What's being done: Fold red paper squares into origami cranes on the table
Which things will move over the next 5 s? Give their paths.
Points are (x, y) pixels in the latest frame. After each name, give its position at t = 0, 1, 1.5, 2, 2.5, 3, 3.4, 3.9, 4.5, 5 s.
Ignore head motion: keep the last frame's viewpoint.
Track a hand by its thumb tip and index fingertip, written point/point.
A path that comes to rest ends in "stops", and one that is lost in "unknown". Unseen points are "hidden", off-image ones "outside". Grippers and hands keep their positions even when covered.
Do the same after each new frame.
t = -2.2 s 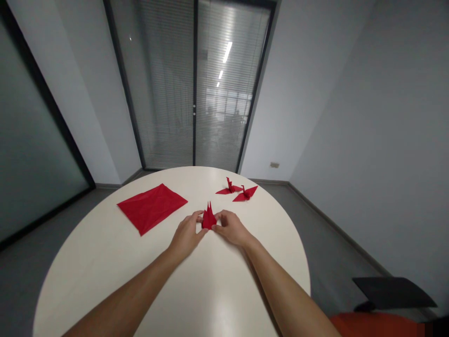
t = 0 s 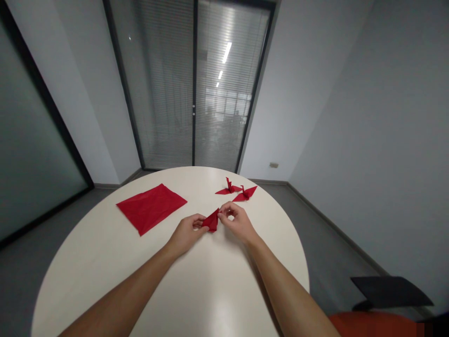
left hand: (210, 227)/(211, 223) (208, 226)/(211, 224) (207, 226)/(211, 224) (208, 225)/(211, 220) (207, 218)/(210, 213) (206, 217)/(210, 219) (203, 222)/(207, 222) (206, 221)/(210, 219) (206, 222)/(212, 219) (206, 219)/(210, 214)
right hand: (219, 214)/(220, 213) (216, 217)/(216, 219) (216, 220)/(216, 220) (216, 220)/(215, 219) (213, 223)/(214, 219) (214, 226)/(212, 223) (211, 227)/(211, 222) (212, 225)/(212, 216) (211, 226)/(210, 220) (212, 227)/(210, 215)

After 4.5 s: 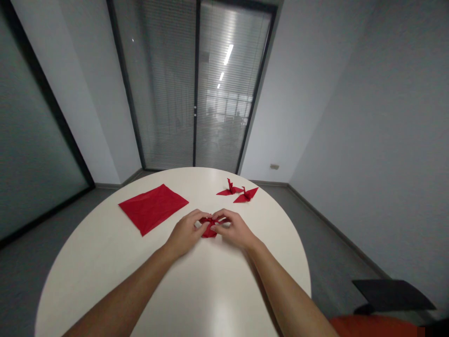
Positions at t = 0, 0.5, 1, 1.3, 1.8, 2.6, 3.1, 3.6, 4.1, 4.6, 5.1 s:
red origami crane: (209, 228) (208, 227) (208, 229) (207, 230) (208, 230) (210, 237) (209, 235) (210, 229) (211, 230) (211, 223) (214, 217)
left hand: (207, 223)/(213, 220) (207, 219)/(212, 215) (203, 224)/(205, 215) (201, 225)/(204, 216) (207, 234)/(212, 229) (206, 243)/(208, 244) (205, 235)/(202, 235) (204, 227)/(204, 232) (200, 225)/(203, 224) (204, 223)/(206, 209) (208, 224)/(210, 219)
right hand: (213, 227)/(212, 221) (213, 228)/(212, 216) (213, 227)/(213, 218) (210, 236)/(213, 221) (213, 234)/(213, 232) (220, 242)/(209, 240) (213, 235)/(214, 230) (212, 228)/(214, 227) (215, 227)/(215, 228) (216, 219)/(217, 221) (216, 221)/(216, 225)

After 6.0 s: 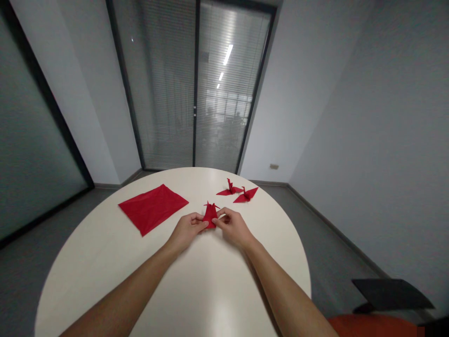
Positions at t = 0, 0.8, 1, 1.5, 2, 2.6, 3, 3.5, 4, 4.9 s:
red origami crane: (210, 216) (209, 229) (209, 230) (211, 232) (213, 236) (210, 228) (209, 226) (208, 223) (208, 220) (211, 215)
left hand: (211, 223)/(207, 223) (205, 231)/(206, 228) (207, 231)/(209, 231) (206, 235)/(212, 237) (210, 244)/(214, 243) (209, 238)/(208, 238) (204, 234)/(204, 238) (198, 225)/(195, 232) (201, 228)/(204, 230) (209, 224)/(201, 217)
right hand: (213, 220)/(215, 219) (213, 230)/(214, 232) (212, 231)/(213, 232) (216, 231)/(212, 232) (224, 234)/(209, 237) (214, 238)/(212, 236) (213, 236)/(213, 233) (209, 236)/(212, 231) (212, 226)/(215, 226) (219, 213)/(216, 204)

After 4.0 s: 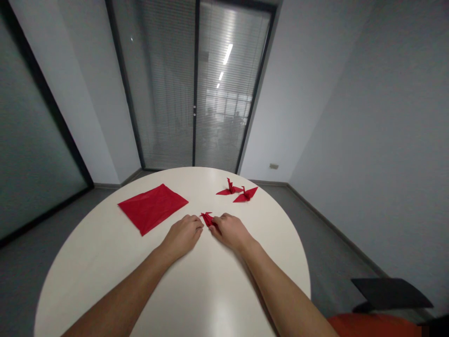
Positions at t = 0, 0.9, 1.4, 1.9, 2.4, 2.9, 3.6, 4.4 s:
red origami crane: (208, 220) (211, 215) (208, 216) (210, 228) (211, 232) (212, 233) (212, 232) (211, 227)
left hand: (201, 228)/(204, 230) (209, 223)/(201, 217) (209, 221)/(206, 220) (205, 226)/(204, 228) (205, 230)/(209, 229) (206, 233)/(212, 236) (204, 235)/(210, 237) (208, 228)/(205, 231)
right hand: (212, 226)/(215, 226) (219, 213)/(216, 204) (213, 218)/(212, 217) (214, 228)/(216, 228) (217, 228)/(213, 228) (223, 229)/(215, 231) (215, 233)/(214, 234) (216, 224)/(214, 227)

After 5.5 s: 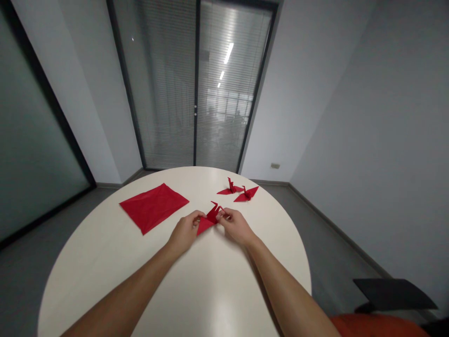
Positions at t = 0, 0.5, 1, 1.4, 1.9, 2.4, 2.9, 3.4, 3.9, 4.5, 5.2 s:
left hand: (203, 223)/(207, 219) (208, 221)/(206, 215) (211, 227)/(208, 211) (209, 221)/(206, 214) (211, 223)/(207, 220) (210, 224)/(209, 220) (207, 224)/(209, 216) stops
right hand: (219, 218)/(217, 221) (219, 218)/(219, 221) (216, 221)/(217, 223) (216, 224)/(215, 217) (214, 223)/(219, 211) (213, 224)/(217, 217) (218, 226)/(212, 220) (213, 222)/(213, 222) (214, 223)/(214, 224) (216, 221)/(217, 226) (219, 221)/(219, 222)

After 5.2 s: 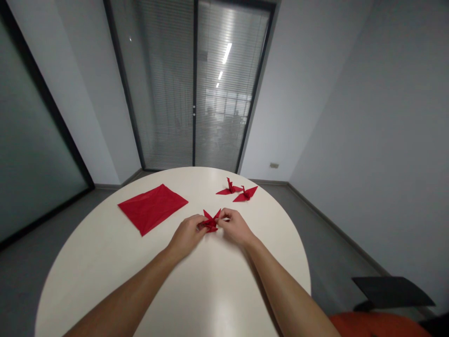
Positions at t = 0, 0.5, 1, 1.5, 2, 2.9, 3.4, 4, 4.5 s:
left hand: (207, 229)/(213, 226) (207, 227)/(212, 224) (209, 227)/(213, 225) (209, 227)/(212, 225) (207, 226)/(211, 223) (210, 224)/(213, 220) (207, 220)/(209, 219) (207, 220)/(209, 219) (208, 223)/(211, 221)
right hand: (218, 222)/(218, 223) (212, 224)/(214, 218) (214, 220)/(212, 210) (215, 216)/(215, 217) (213, 223)/(210, 220) (214, 219)/(211, 218) (214, 219)/(212, 219) (213, 220)/(210, 215) (215, 224)/(211, 222)

